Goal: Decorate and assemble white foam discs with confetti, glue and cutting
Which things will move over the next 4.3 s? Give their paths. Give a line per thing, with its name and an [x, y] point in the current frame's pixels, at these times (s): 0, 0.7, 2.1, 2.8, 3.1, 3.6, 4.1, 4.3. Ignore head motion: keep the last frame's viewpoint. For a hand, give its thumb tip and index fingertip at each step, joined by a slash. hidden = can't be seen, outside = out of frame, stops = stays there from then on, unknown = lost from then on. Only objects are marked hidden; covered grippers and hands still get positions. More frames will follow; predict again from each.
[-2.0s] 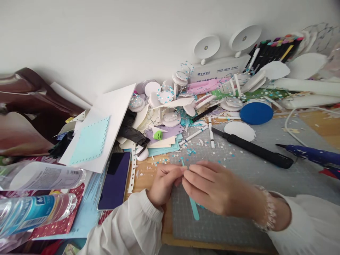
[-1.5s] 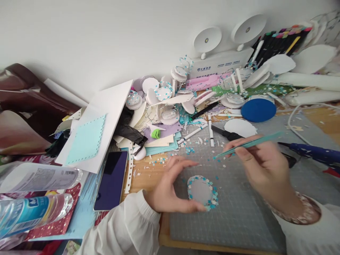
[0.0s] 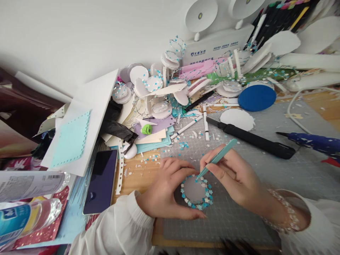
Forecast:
teal tweezers: [217, 159] [209, 160] [213, 158] [214, 152] [228, 148] [218, 168] [214, 164] [214, 163]
white disc with blue confetti spiral: [197, 192] [197, 192] [197, 192] [197, 192] [197, 192] [197, 192] [197, 192] [186, 187]
left hand: [207, 223]/[202, 176] [206, 220]/[203, 176] [207, 221]/[200, 174] [207, 221]/[199, 174] [204, 215]/[195, 169] [201, 204]/[190, 166] [200, 203]/[190, 164] [201, 201]/[188, 161]
right hand: [209, 164]/[207, 164] [202, 160]/[204, 166] [206, 159]/[207, 163] [210, 150]/[208, 155] [228, 147]/[227, 149] [198, 177]/[204, 182] [195, 177]/[204, 180] [195, 175]/[204, 178]

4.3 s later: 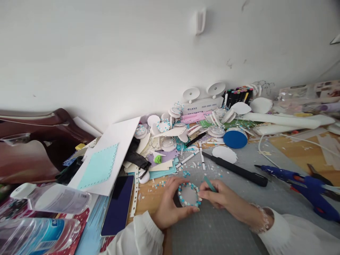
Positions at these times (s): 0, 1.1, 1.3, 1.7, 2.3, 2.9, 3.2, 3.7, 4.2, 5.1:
teal tweezers: [209, 183] [212, 175] [211, 175] [209, 175] [209, 176] [213, 175] [223, 175] [223, 179] [211, 175] [213, 171]
white disc with blue confetti spiral: [189, 196] [196, 197] [195, 197] [195, 196] [194, 196] [191, 186] [196, 183] [195, 189] [197, 190] [200, 194]
cream perforated paper sheet: [173, 132] [173, 132] [173, 132] [173, 131] [127, 109] [129, 130] stops
pink and white layered foam disc stack: [194, 131] [194, 131] [194, 131] [194, 131] [194, 131] [194, 131] [194, 131] [194, 131] [194, 131] [176, 202]
left hand: [202, 213]/[192, 183] [161, 186]/[164, 202] [161, 155]/[163, 158] [162, 137]/[164, 136] [128, 125]/[129, 127] [146, 132]/[142, 127] [191, 183]/[190, 164] [192, 186]/[192, 165] [191, 131]/[191, 127] [163, 181]/[172, 179]
right hand: [196, 191]/[205, 198] [204, 184]/[207, 187] [202, 185]/[206, 188] [201, 184]/[205, 188] [200, 184]/[204, 187] [203, 180]/[206, 185] [210, 178]/[211, 188] [208, 181]/[211, 192] [200, 179]/[206, 188] [211, 175]/[211, 173]

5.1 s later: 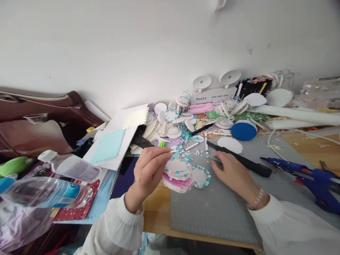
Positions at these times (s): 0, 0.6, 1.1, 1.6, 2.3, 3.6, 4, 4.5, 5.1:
teal tweezers: [215, 159] [211, 166] stops
pink and white layered foam disc stack: [177, 176] [191, 197] [203, 178] [188, 170] [190, 173] [176, 161] [180, 164] [184, 169] [184, 171]
black utility knife: [244, 161] [244, 161] [244, 161] [244, 161] [244, 161] [226, 145] [213, 165] [212, 168] [210, 171]
left hand: [166, 158]/[175, 156] [179, 183]/[188, 176] [158, 157]/[148, 138] [195, 188]/[184, 152] [195, 189]/[187, 157] [175, 162]/[173, 152] [186, 171]/[174, 154] [194, 178]/[177, 155] [197, 183]/[177, 157]
right hand: [213, 161]/[213, 160] [206, 194]/[197, 187] [219, 184]/[213, 181] [198, 176]/[193, 166] [200, 176]/[192, 167] [228, 152]/[221, 145] [213, 168]/[207, 161] [210, 169]/[206, 163] [209, 171]/[208, 167]

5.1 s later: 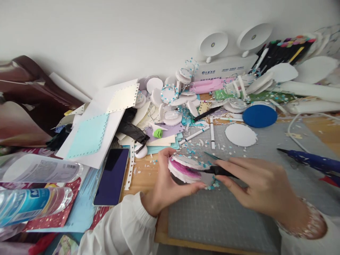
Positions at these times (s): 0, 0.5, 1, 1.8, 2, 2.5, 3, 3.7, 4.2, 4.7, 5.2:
pink and white layered foam disc stack: [185, 169] [183, 174] [182, 171] [182, 165] [182, 162] [180, 160] [182, 161] [185, 161] [188, 168] [180, 161] [182, 162]
left hand: [204, 189]/[177, 154] [195, 197]/[177, 154] [195, 190]/[175, 150] [187, 181]/[175, 147] [185, 173]/[175, 146] [185, 171]/[172, 143] [197, 180]/[176, 144] [196, 180]/[176, 144] [182, 172]/[184, 149] [167, 152]/[182, 146] [168, 150]/[190, 150]

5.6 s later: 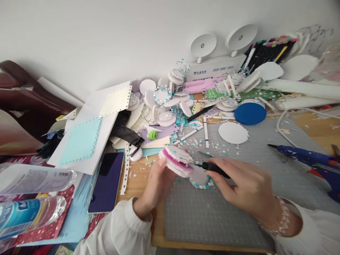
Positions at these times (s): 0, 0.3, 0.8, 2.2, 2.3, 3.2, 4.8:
pink and white layered foam disc stack: [176, 161] [176, 158] [177, 163] [174, 163] [175, 164] [178, 164] [167, 159]
black utility knife: [214, 168] [214, 166] [214, 169] [216, 167] [217, 167] [213, 170] [245, 151]
left hand: [164, 154]/[180, 147] [166, 157]/[168, 142] [171, 163]/[178, 153] [162, 160]/[179, 158] [166, 166]/[176, 155] [186, 175]/[177, 154] [153, 150]/[169, 150]
right hand: [210, 170]/[209, 162] [210, 168]/[210, 161] [211, 171]/[212, 163] [216, 171]/[204, 159] [217, 170]/[206, 158] [212, 171]/[205, 163] unknown

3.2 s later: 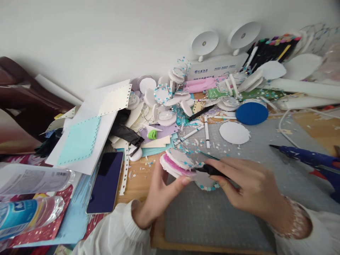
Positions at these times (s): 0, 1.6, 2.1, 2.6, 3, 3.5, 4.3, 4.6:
pink and white layered foam disc stack: [178, 164] [167, 159] [168, 159] [172, 166] [183, 174] [187, 178] [181, 172] [189, 185]
black utility knife: [215, 171] [247, 151] stops
left hand: [187, 176]/[177, 154] [153, 151]/[170, 150] [153, 152]/[169, 149] [167, 174]/[170, 150] [197, 201]/[177, 155] [201, 206]/[181, 159] [193, 185]/[174, 152] [198, 205]/[187, 165]

